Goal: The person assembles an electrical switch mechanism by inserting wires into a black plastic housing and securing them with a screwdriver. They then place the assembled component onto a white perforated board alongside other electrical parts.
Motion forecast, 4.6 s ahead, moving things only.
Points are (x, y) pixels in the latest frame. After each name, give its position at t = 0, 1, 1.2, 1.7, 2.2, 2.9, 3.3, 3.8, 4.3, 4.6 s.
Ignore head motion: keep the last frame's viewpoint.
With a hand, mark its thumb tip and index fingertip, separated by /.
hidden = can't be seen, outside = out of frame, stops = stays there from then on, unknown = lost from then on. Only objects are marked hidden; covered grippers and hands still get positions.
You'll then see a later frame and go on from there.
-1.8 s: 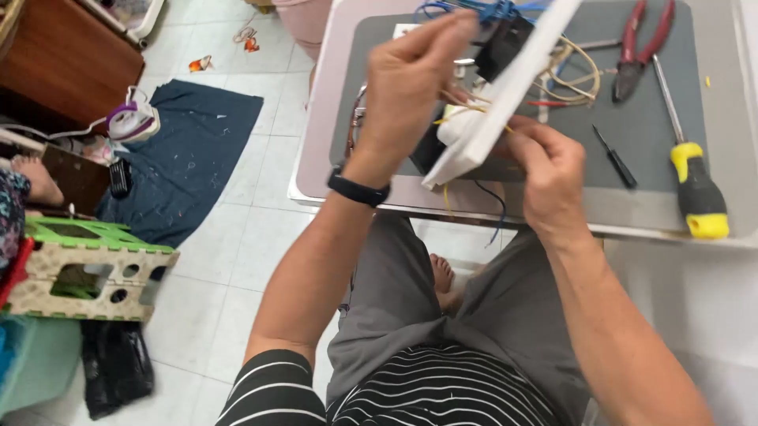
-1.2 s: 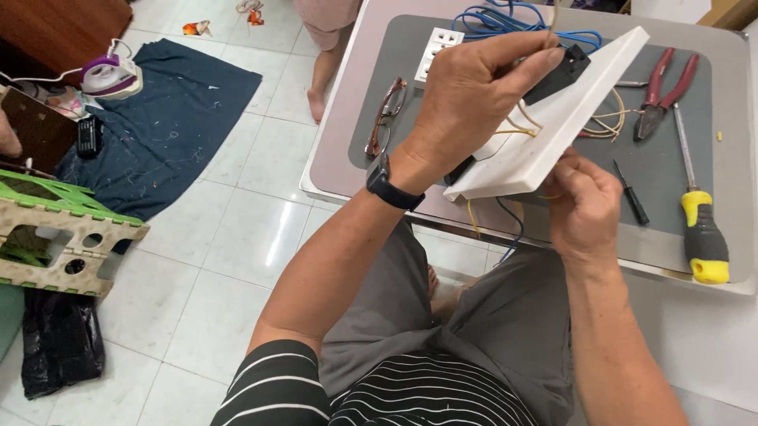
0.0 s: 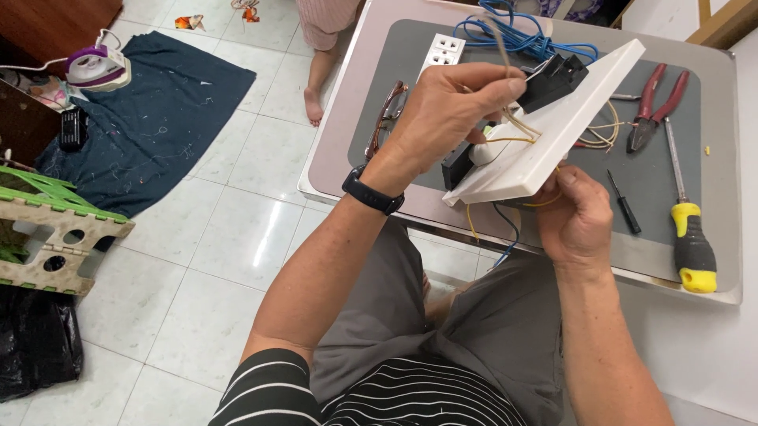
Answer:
white perforated board with breaker and switch: (551, 124) (545, 123) (534, 124) (558, 122) (553, 122) (528, 119) (521, 114) (538, 117) (546, 112) (543, 105)
black socket housing with brass contacts: (457, 166) (457, 166) (457, 166) hidden hidden (451, 173) (480, 90) (511, 94) (516, 99) (494, 110)
pair of beige wires: (509, 101) (577, 110) (622, 114) (621, 116) (624, 123) (612, 101) stops
yellow wire: (515, 140) (551, 159) (550, 158) (579, 160) (571, 161) (554, 155) (548, 151) (541, 151) (534, 145) (537, 158)
left hand: (518, 85)/(526, 80) (511, 86)/(511, 78) (509, 84)/(505, 75) (498, 78)/(492, 69) (495, 94)/(494, 80) (514, 139)/(474, 125) (478, 108)/(470, 72) (503, 113)/(489, 69) (533, 140)/(503, 73) (524, 138)/(500, 84)
right hand: (563, 178)/(553, 195) (540, 175)/(527, 182) (536, 172)/(518, 183) (557, 171)/(548, 158) (552, 172)/(540, 166) (538, 168)/(527, 168) (537, 171)/(520, 171) (530, 167)/(512, 170) (533, 178)/(507, 152) (557, 181)/(536, 173)

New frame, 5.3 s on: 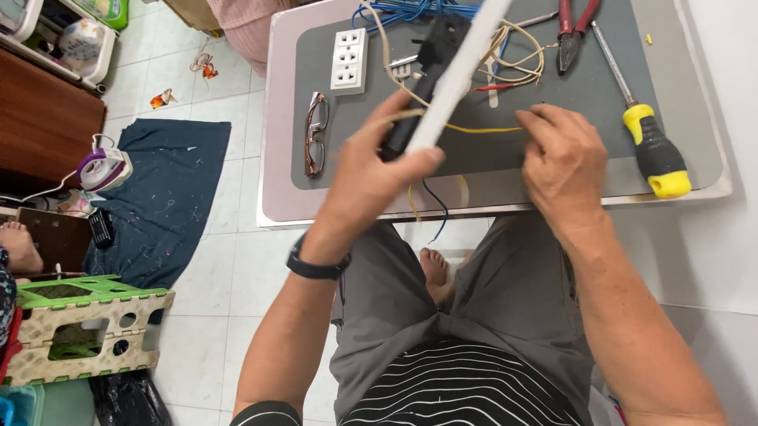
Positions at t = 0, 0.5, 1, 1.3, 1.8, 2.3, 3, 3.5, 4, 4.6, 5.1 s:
white perforated board with breaker and switch: (459, 73) (477, 139) (467, 140) stops
black socket housing with brass contacts: (405, 124) (475, 164) (463, 171) (464, 170) (456, 172) (469, 167) (482, 168) (488, 181) (501, 167) (501, 164) (498, 160)
pair of beige wires: (393, 77) (444, 114) (494, 150) (508, 139) (526, 132) (542, 120) (533, 160) (514, 138) (494, 142) (490, 137) (487, 148)
yellow wire: (483, 129) (556, 120) stops
left hand: (441, 158)/(410, 87) (498, 222)/(471, 156) (468, 207)/(464, 163) (471, 201)/(465, 152) (468, 209)/(425, 156) (464, 194)/(447, 143) (472, 199)/(456, 153) (464, 200)/(464, 164) (490, 187)/(478, 146) (490, 188)/(469, 135) (489, 185)/(465, 128)
right hand: (539, 125)/(519, 114) (587, 181)/(570, 134) (477, 190)/(488, 166) (477, 168)/(480, 152) (515, 137)/(505, 125) (534, 118)/(529, 102) (554, 133)/(531, 110) (536, 125)/(524, 115) (515, 136)/(504, 128) stops

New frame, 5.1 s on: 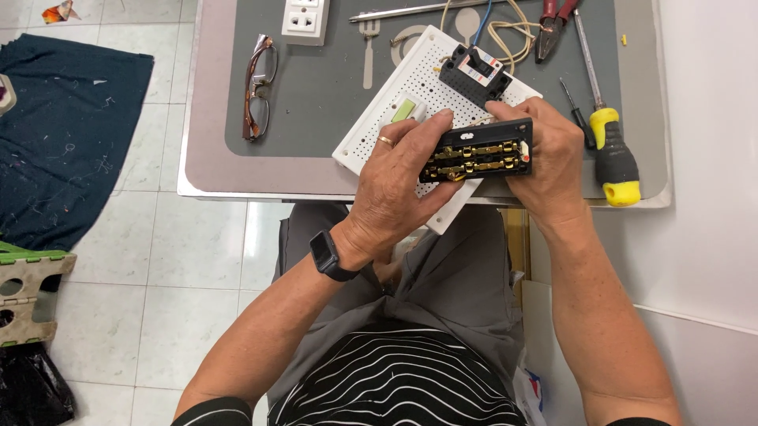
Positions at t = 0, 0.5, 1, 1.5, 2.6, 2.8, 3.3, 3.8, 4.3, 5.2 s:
black socket housing with brass contacts: (476, 151) (475, 151) (473, 155) (469, 155) (444, 162) (445, 159) (442, 175) (450, 178) (456, 171) (461, 168)
pair of beige wires: (467, 136) (465, 134) (464, 138) (439, 157) (400, 137) (409, 130) (411, 133) (418, 142) (438, 141) (431, 119)
left hand: (460, 177)/(447, 110) (458, 177)/(442, 112) (457, 182)/(443, 115) (455, 183)/(449, 134) (391, 129)/(410, 135) (395, 114)/(418, 124) (406, 119)/(421, 133) (415, 129)/(422, 150) (428, 119)/(439, 128) (428, 96)/(446, 105)
right hand: (491, 126)/(485, 111) (486, 132)/(484, 111) (478, 135)/(476, 117) (477, 148)/(495, 75) (498, 148)/(504, 126) (495, 155)/(500, 135) (475, 172)/(477, 149) (471, 150)/(476, 133) (487, 140)/(476, 131) (474, 146)/(469, 143)

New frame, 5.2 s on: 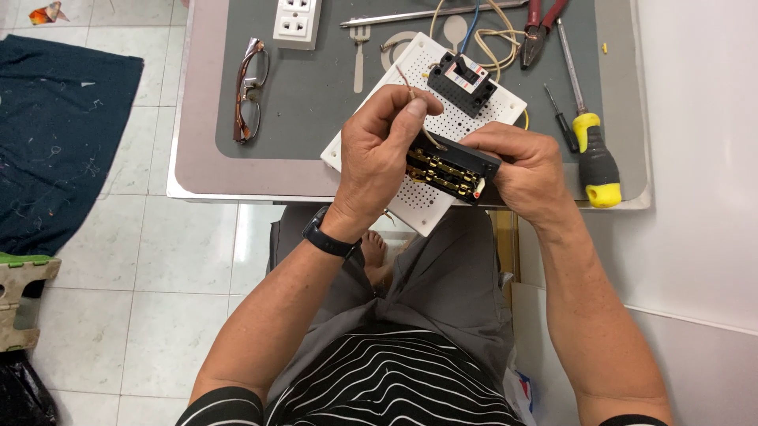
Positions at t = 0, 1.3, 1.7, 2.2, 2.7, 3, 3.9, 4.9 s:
black socket housing with brass contacts: (450, 168) (447, 151) (440, 162) (445, 144) (434, 146) (424, 154) (429, 150) (432, 151)
pair of beige wires: (420, 121) (421, 127) (413, 148) (428, 124) (399, 130) (400, 117) (428, 98) (414, 108)
left hand: (417, 98)/(435, 107) (416, 99)/(419, 104) (416, 155)/(424, 148) (398, 124)/(395, 136) (389, 111)/(399, 127) (383, 101)/(387, 114) (424, 99)/(433, 93) (416, 102)/(427, 106)
right hand: (463, 148)/(458, 144) (476, 140)/(459, 150) (474, 131)/(460, 152) (469, 106)/(466, 122) (442, 100)/(437, 91) (438, 104)/(438, 86) (449, 90)/(451, 117) (442, 163)/(458, 113)

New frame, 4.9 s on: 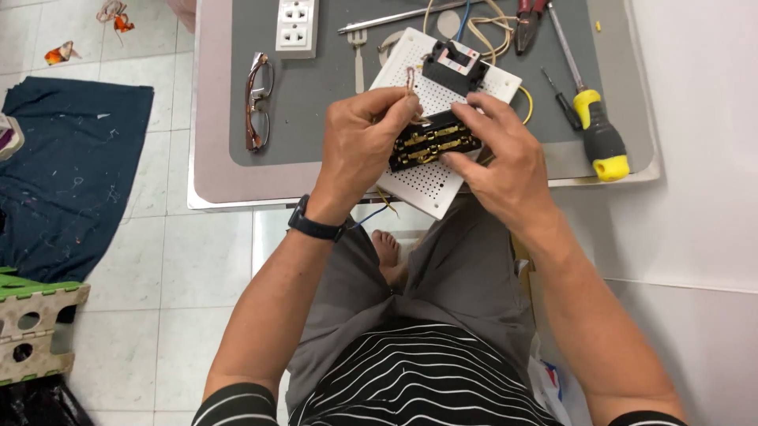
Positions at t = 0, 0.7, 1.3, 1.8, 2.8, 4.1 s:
black socket housing with brass contacts: (434, 141) (437, 161) (436, 156) stops
pair of beige wires: (412, 101) (430, 106) (441, 103) stops
left hand: (414, 94)/(424, 98) (431, 109)/(400, 142) (428, 118)/(429, 134) (432, 115)/(436, 108) (435, 106)/(441, 109) (440, 108)/(444, 108)
right hand: (444, 152)/(455, 101) (438, 82)/(433, 84) (449, 80)/(441, 102) (480, 51)/(478, 52) (455, 73)/(448, 80) (461, 73)/(462, 92)

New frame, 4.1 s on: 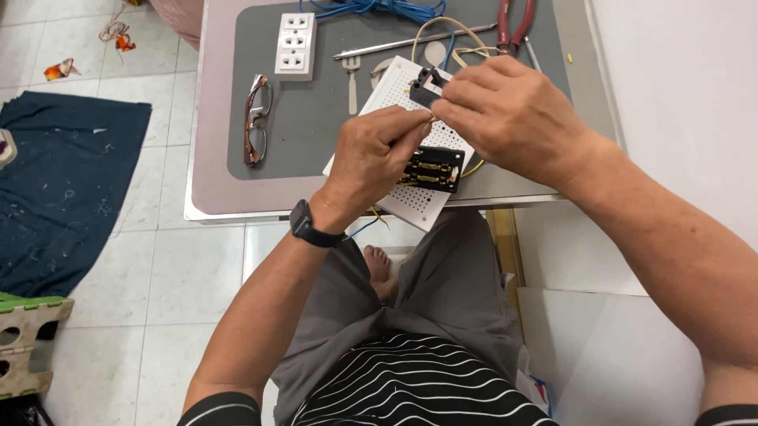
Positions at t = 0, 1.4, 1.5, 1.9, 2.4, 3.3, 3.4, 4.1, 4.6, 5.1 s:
black socket housing with brass contacts: (424, 167) (429, 168) (428, 168) (428, 168) (424, 163) (434, 167) (437, 156) (456, 170) (439, 159) (464, 161)
pair of beige wires: (431, 117) (441, 116) (439, 116) (426, 114) (394, 129) (406, 159) (413, 155) (441, 159) (421, 145) (435, 171)
left hand: (428, 126)/(431, 125) (432, 124)/(437, 117) (429, 125)/(434, 117) (424, 119)/(431, 115) (395, 129)/(402, 140) (404, 160)/(405, 165) (412, 159)/(412, 161) (432, 158)/(446, 152) (409, 144)/(417, 134) (415, 156)/(437, 162)
right hand: (446, 95)/(447, 111) (459, 96)/(453, 97) (458, 96)/(457, 106) (494, 65)/(488, 115) (446, 160)/(449, 169) (434, 150)/(440, 123) (436, 144)/(452, 111) (455, 198)/(473, 178) (445, 156)/(453, 142) (466, 145)/(469, 109)

